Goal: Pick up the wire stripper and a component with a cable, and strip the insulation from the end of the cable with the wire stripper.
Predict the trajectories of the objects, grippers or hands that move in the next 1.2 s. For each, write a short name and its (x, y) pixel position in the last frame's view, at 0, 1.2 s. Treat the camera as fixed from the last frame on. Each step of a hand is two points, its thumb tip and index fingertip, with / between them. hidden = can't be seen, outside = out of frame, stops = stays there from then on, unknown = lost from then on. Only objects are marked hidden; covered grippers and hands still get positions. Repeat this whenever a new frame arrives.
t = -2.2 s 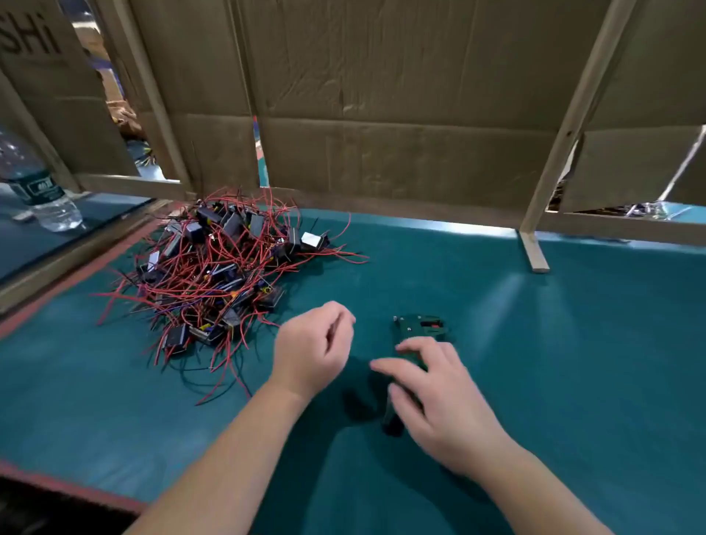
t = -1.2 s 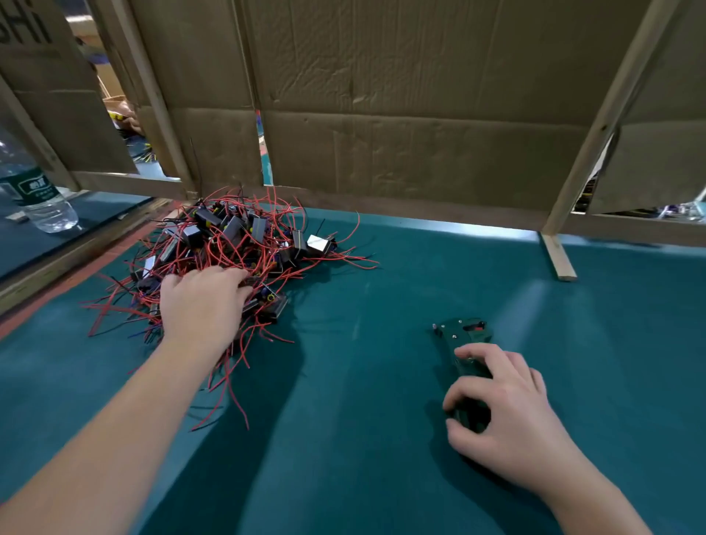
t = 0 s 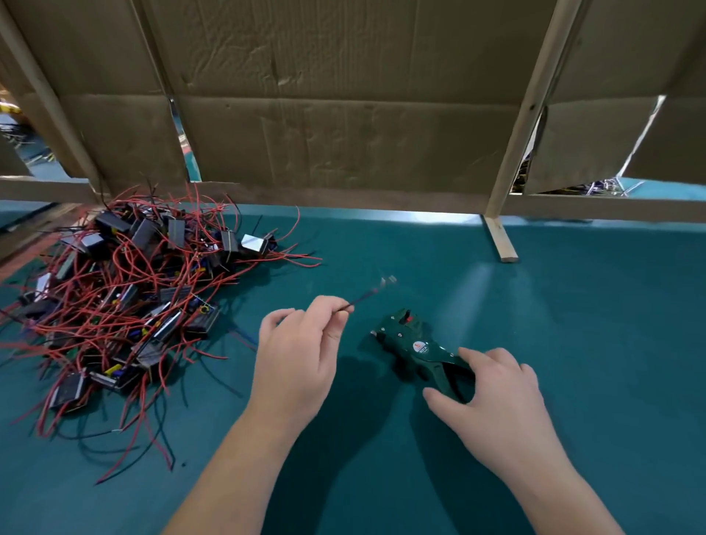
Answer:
green wire stripper: (425, 353) (450, 317)
black component with red, black and blue wires: (303, 336) (337, 367)
left hand: (335, 308)/(350, 306) (372, 331)/(377, 342)
right hand: (423, 382)/(452, 346) (435, 388)/(385, 335)

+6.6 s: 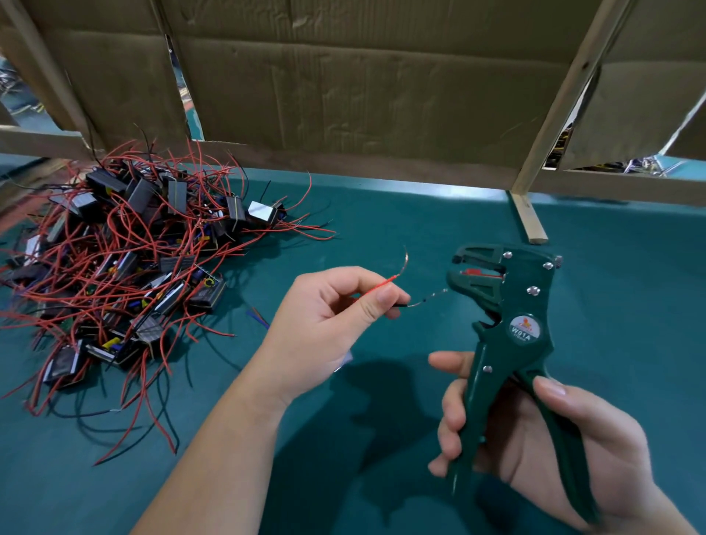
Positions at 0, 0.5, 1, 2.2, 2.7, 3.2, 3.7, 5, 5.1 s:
green wire stripper: hidden (503, 365) hidden hidden (496, 373) (493, 356) (512, 342) (617, 286) (607, 286)
black component with red, black and blue wires: (342, 355) (351, 338) hidden hidden (350, 320) (348, 322) (394, 349) (583, 283) (581, 281)
left hand: (393, 289)/(410, 305) (391, 295)/(394, 318) unknown

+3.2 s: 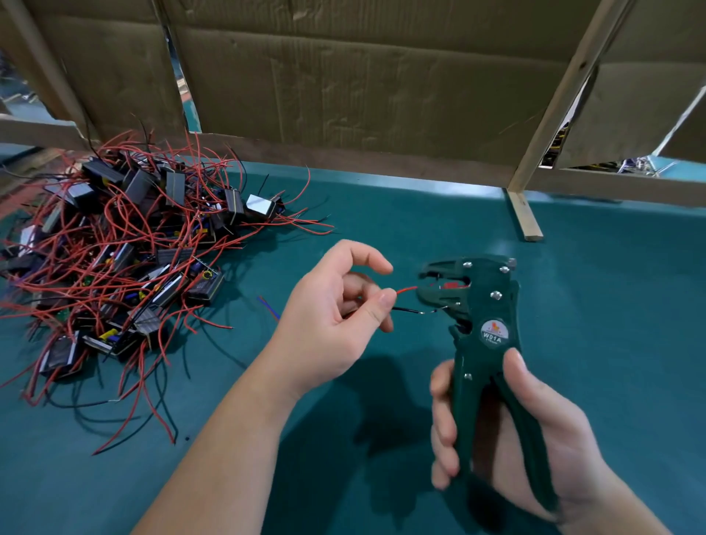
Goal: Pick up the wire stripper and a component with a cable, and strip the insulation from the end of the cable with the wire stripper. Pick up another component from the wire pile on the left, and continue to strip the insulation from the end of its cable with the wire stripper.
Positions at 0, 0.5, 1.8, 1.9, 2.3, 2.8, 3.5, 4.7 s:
green wire stripper: (491, 347) (509, 334) (610, 282) (600, 282) (615, 273) (595, 277) (601, 275) (507, 302)
black component with red, black and blue wires: (351, 311) (394, 339) (573, 278) (570, 276) (562, 275) (587, 275) stops
small bare circuit board with wires: hidden hidden hidden hidden (200, 259) (214, 176) (435, 239) (325, 195)
left hand: (392, 291)/(390, 276) (366, 250)/(392, 226) (210, 304)/(208, 260) (194, 309)/(191, 253) (184, 261)/(169, 259) (197, 168)/(156, 140) (406, 220)/(421, 205) (342, 234)/(334, 208)
right hand: (491, 347)/(424, 382) (490, 395)/(425, 346) (577, 300)/(558, 287) (570, 303)/(547, 289) (585, 297)/(550, 276) (568, 304)/(545, 282) (595, 311)/(492, 270) (499, 336)/(418, 307)

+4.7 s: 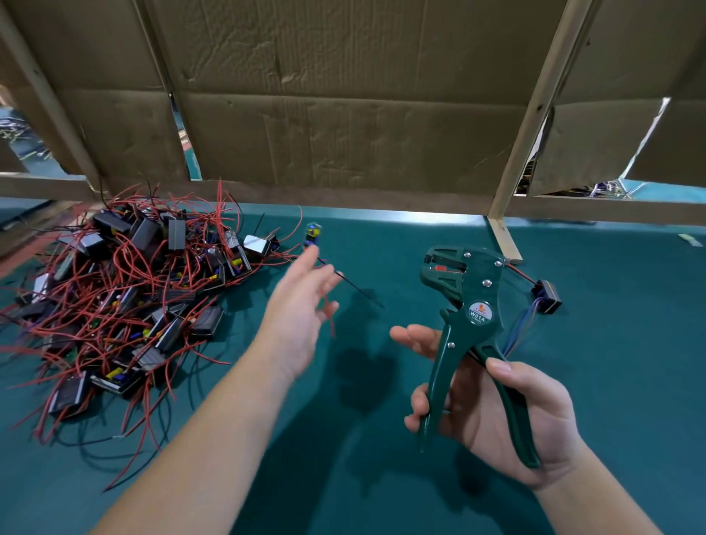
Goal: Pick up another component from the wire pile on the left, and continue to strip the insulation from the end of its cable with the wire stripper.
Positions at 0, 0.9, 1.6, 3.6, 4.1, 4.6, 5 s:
green wire stripper: (475, 325) (487, 321) (517, 315) (514, 334) (500, 350) (484, 368) (473, 367)
small bare circuit board with wires: (313, 234) (285, 262) stops
black component with yellow stripe and red and black wires: hidden (293, 188) (419, 283) (319, 386) (330, 383) (325, 353) (327, 335)
left hand: (330, 269)/(322, 245) (252, 197)/(260, 216) (383, 294)/(389, 308) (368, 291)/(396, 305) (392, 324)/(372, 343) (372, 329)/(379, 334) (389, 327)/(400, 309)
right hand: (468, 357)/(399, 334) (481, 352)/(410, 319) (505, 337)/(423, 311) (689, 336)/(578, 301) unknown

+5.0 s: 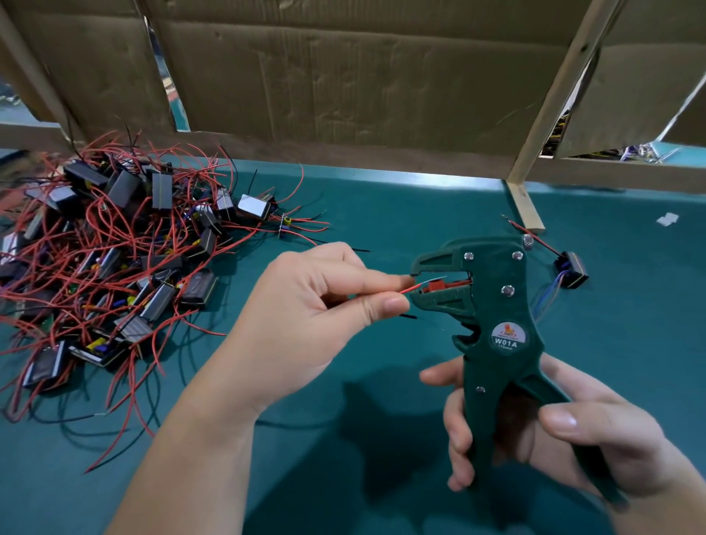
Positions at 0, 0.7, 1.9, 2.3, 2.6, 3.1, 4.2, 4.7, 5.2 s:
green wire stripper: (505, 350) (493, 354) (473, 360) (455, 349) (490, 320) hidden hidden (503, 336) (499, 342)
black component with yellow stripe and red and black wires: (336, 309) (325, 299) (319, 301) (318, 295) (307, 363) hidden hidden (334, 360) (336, 341)
left hand: (411, 302)/(425, 281) (396, 294)/(392, 302) (382, 302)/(375, 306) (377, 286)/(365, 300) (380, 302)/(359, 287) unknown
right hand: (505, 392)/(426, 365) (491, 394)/(438, 406) (477, 394)/(429, 413) (450, 369)/(420, 407) (480, 329)/(407, 332) unknown

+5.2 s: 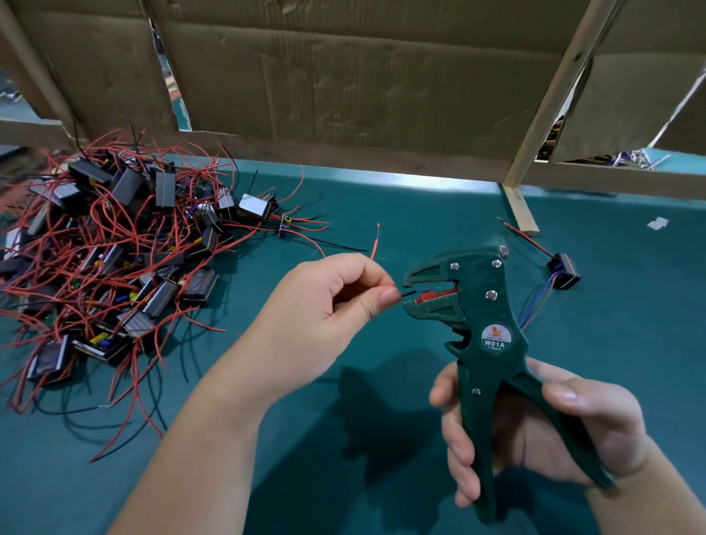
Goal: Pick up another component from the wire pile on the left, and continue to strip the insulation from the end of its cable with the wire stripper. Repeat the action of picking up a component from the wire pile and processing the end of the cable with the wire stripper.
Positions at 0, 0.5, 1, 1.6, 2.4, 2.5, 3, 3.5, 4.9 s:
green wire stripper: (492, 337) (489, 343) (485, 348) (480, 351) (478, 340) (476, 339) (466, 335) (508, 269) (521, 287)
black component with yellow stripe and red and black wires: (336, 335) (338, 317) (340, 300) (340, 298) (341, 293) (338, 293) (348, 333) (452, 260) (570, 242)

